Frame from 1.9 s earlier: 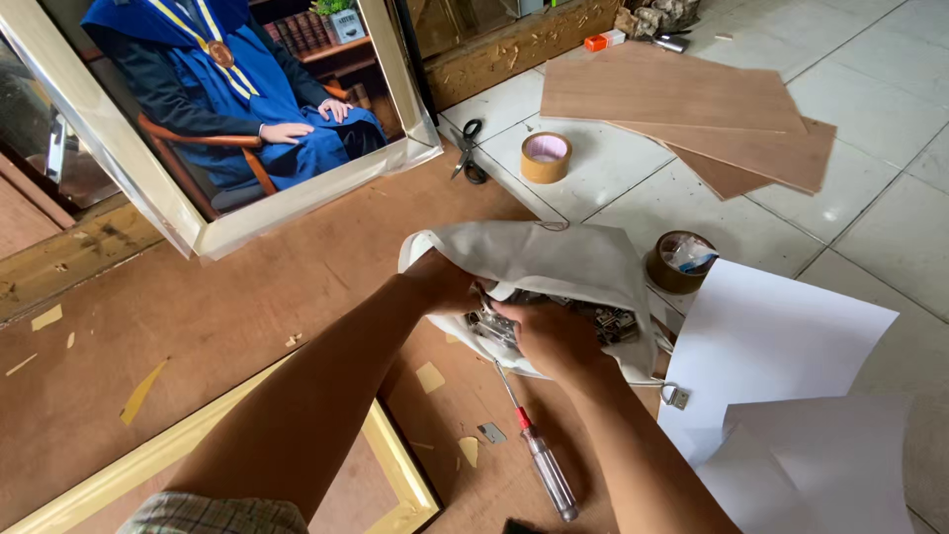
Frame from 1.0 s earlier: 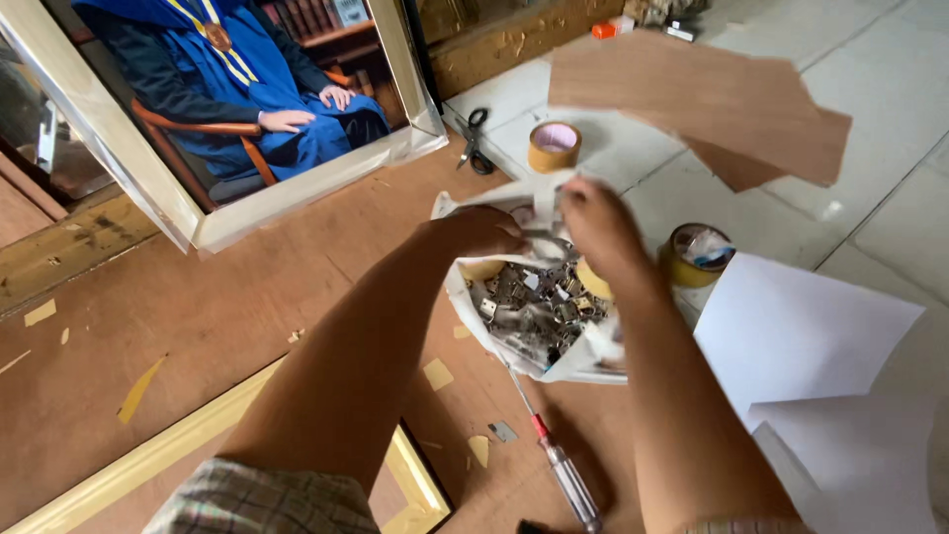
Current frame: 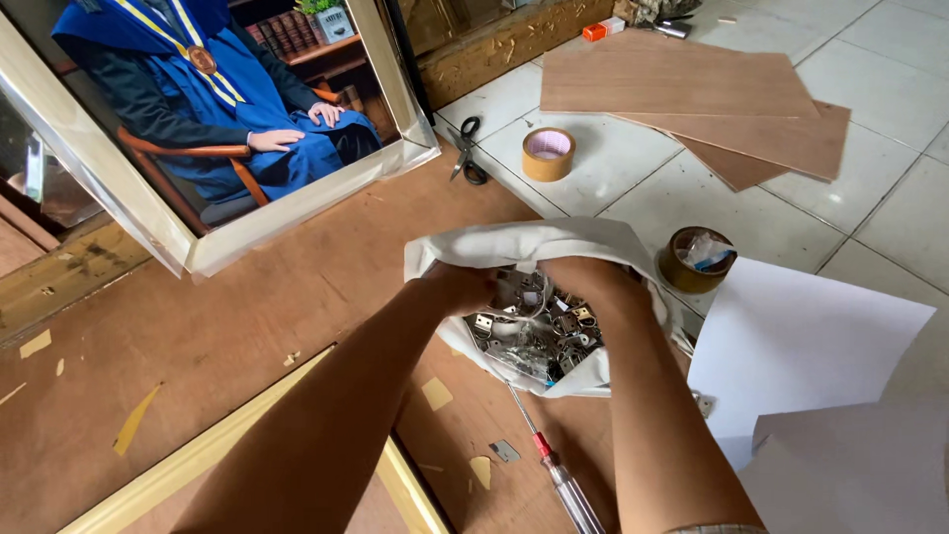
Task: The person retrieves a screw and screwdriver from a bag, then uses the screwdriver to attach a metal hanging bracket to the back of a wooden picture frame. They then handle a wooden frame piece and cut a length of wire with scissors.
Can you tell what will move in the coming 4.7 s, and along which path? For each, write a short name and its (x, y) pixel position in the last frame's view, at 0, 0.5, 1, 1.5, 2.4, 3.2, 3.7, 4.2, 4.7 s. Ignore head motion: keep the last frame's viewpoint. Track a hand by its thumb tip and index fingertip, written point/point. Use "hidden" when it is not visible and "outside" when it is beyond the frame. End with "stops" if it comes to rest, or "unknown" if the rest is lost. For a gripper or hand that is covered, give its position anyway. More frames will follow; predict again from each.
white cloth bag of hardware: (537, 301) (546, 310) (527, 311) (542, 311) (547, 310) (560, 345) stops
left hand: (496, 289)/(487, 292) (516, 297)/(517, 273) (501, 317)/(484, 309) (520, 304)/(516, 295) (530, 308)/(531, 305) (379, 377)/(378, 380) outside outside outside
right hand: (545, 284)/(559, 281) (518, 286)/(551, 285) (559, 313)/(560, 301) (556, 267)/(569, 263) (562, 261)/(574, 266) (547, 294)/(527, 307) outside outside outside

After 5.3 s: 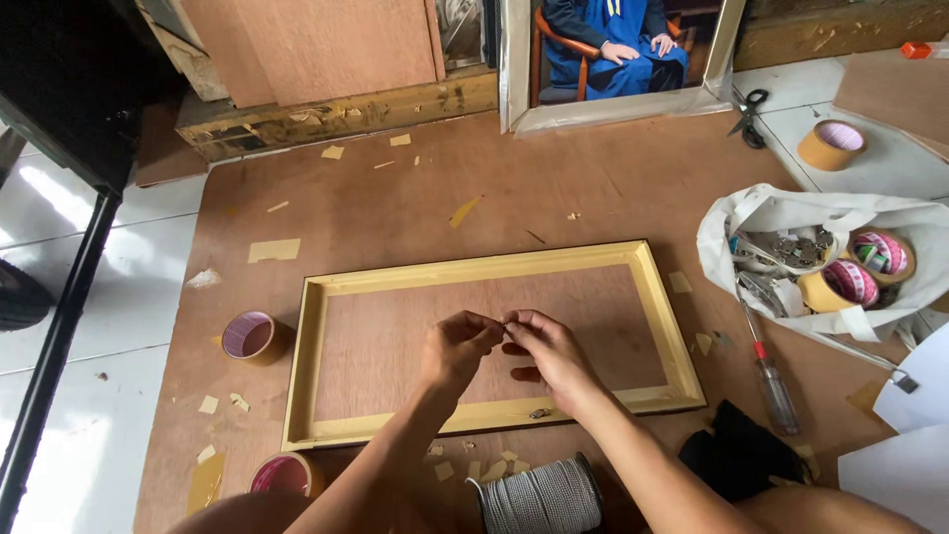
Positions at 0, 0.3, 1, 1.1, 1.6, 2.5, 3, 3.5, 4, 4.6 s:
screwdriver with clear and red handle: (767, 368) (767, 368) (736, 322) (672, 311) (503, 363) (494, 370) (492, 368) (492, 368) (494, 371) (523, 332)
small metal hanging bracket: (503, 326) (503, 325) (466, 326) (466, 329) (453, 324) (438, 314) (441, 312) (440, 313) (443, 314) (491, 276)
left hand: (504, 328)/(502, 328) (502, 330)/(498, 328) (467, 326)/(460, 337) (467, 329)/(462, 331) (458, 329)/(458, 322) (440, 317)/(439, 318) (444, 316)/(442, 317) (440, 317)/(439, 318) (444, 320)/(444, 318) (483, 281)/(495, 280)
right hand: (508, 325)/(504, 317) (509, 324)/(509, 323) (729, 331)/(732, 322) (671, 323)/(678, 295) (518, 387)/(513, 356) (511, 392)/(501, 360) (512, 393)/(502, 361) (511, 394)/(502, 363) (513, 397)/(501, 364) (531, 360)/(525, 330)

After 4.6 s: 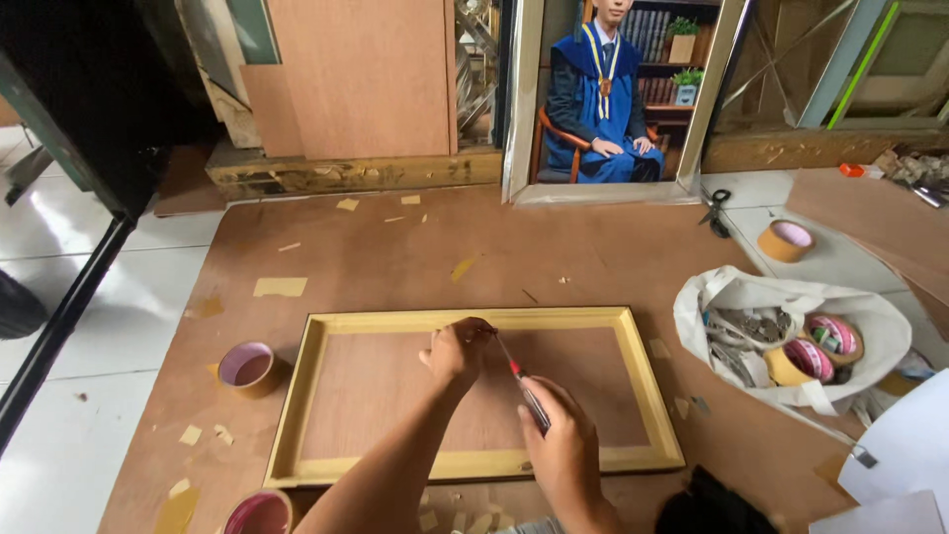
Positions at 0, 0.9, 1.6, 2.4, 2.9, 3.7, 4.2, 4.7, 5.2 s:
screwdriver with clear and red handle: (522, 381) (531, 357) (527, 355) (523, 348) (527, 350) (550, 342) (581, 384) (571, 388) (570, 388)
left hand: (484, 334)/(494, 333) (491, 324)/(502, 320) (492, 322)/(501, 320) (480, 337)/(490, 310) (490, 334)/(493, 311) (496, 336)/(491, 312) (482, 321)/(492, 314) (490, 314)/(489, 317) (492, 316)/(494, 316)
right hand: (528, 409)/(524, 379) (540, 384)/(537, 355) (536, 384)/(529, 353) (538, 382)/(523, 351) (522, 363)/(530, 362) (561, 342)/(565, 337) (596, 399)/(593, 394) (578, 405)/(578, 398) (577, 406)/(574, 400)

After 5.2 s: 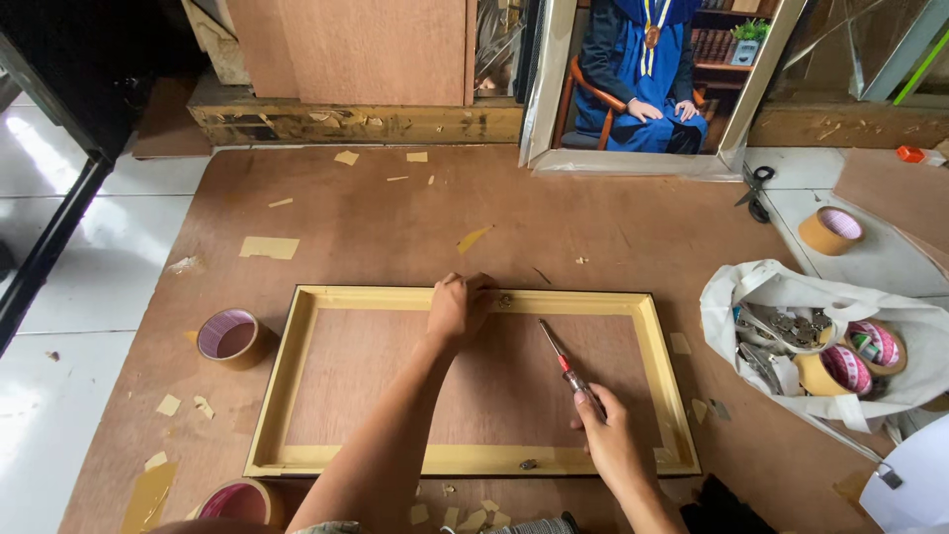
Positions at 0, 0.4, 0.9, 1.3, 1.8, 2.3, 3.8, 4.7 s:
screwdriver with clear and red handle: (572, 375) (542, 350) (530, 339) (524, 339) (521, 338) (527, 336) (526, 335) (518, 340)
left hand: (494, 293)/(496, 293) (506, 304)/(491, 290) (493, 302)/(503, 291) (493, 300)/(505, 297) (494, 300)/(507, 296) (504, 301)/(510, 296) (497, 318)/(498, 295) (503, 318)/(501, 295)
right hand: (578, 396)/(575, 388) (554, 388)/(554, 348) (538, 372)/(541, 337) (531, 371)/(533, 337) (522, 360)/(532, 337) (535, 370)/(535, 333) (525, 348)/(533, 335) (534, 397)/(507, 361)

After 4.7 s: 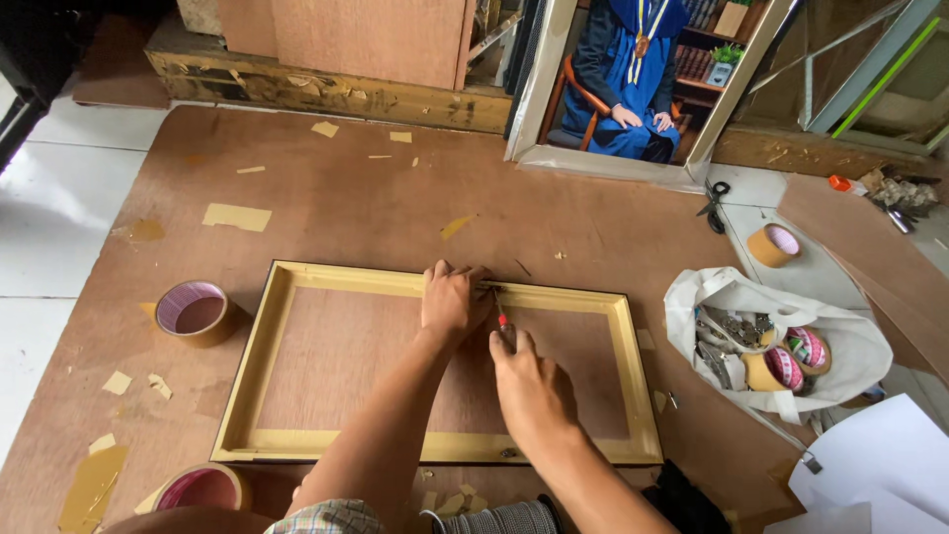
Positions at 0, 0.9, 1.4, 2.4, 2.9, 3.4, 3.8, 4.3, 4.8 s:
left hand: (487, 306)/(486, 283) (474, 295)/(483, 285) (479, 295)/(487, 284) (472, 290)/(486, 285) (472, 289)/(484, 286) (478, 290)/(488, 286) (476, 293)/(486, 288) (482, 295)/(490, 285) (475, 289)/(487, 285)
right hand: (518, 383)/(493, 348) (499, 339)/(510, 307) (499, 370)/(488, 321) (467, 307)/(507, 310) (493, 338)/(498, 326) (504, 358)/(494, 344) (500, 312)/(506, 312) (467, 313)/(482, 336) (480, 343)/(508, 314)

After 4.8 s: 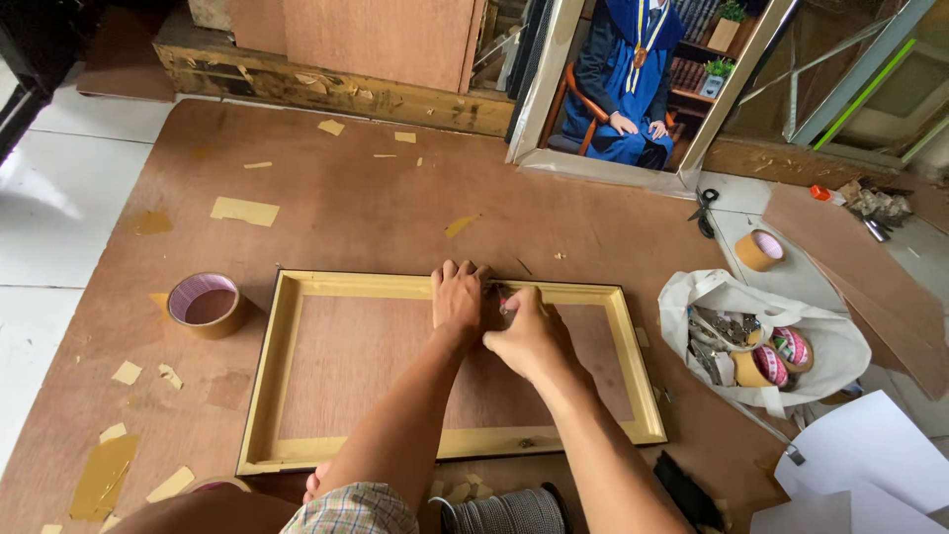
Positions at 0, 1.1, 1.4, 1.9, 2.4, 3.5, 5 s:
left hand: (476, 287)/(487, 283) (475, 290)/(484, 283) (477, 289)/(484, 283) (492, 298)/(494, 285) (482, 297)/(489, 285) (477, 289)/(486, 285) (474, 288)/(481, 284)
right hand: (485, 338)/(511, 310) (493, 340)/(512, 305) (511, 351)/(507, 313) (524, 355)/(521, 314) (495, 337)/(474, 317) (503, 300)/(530, 309) (490, 309)/(487, 293)

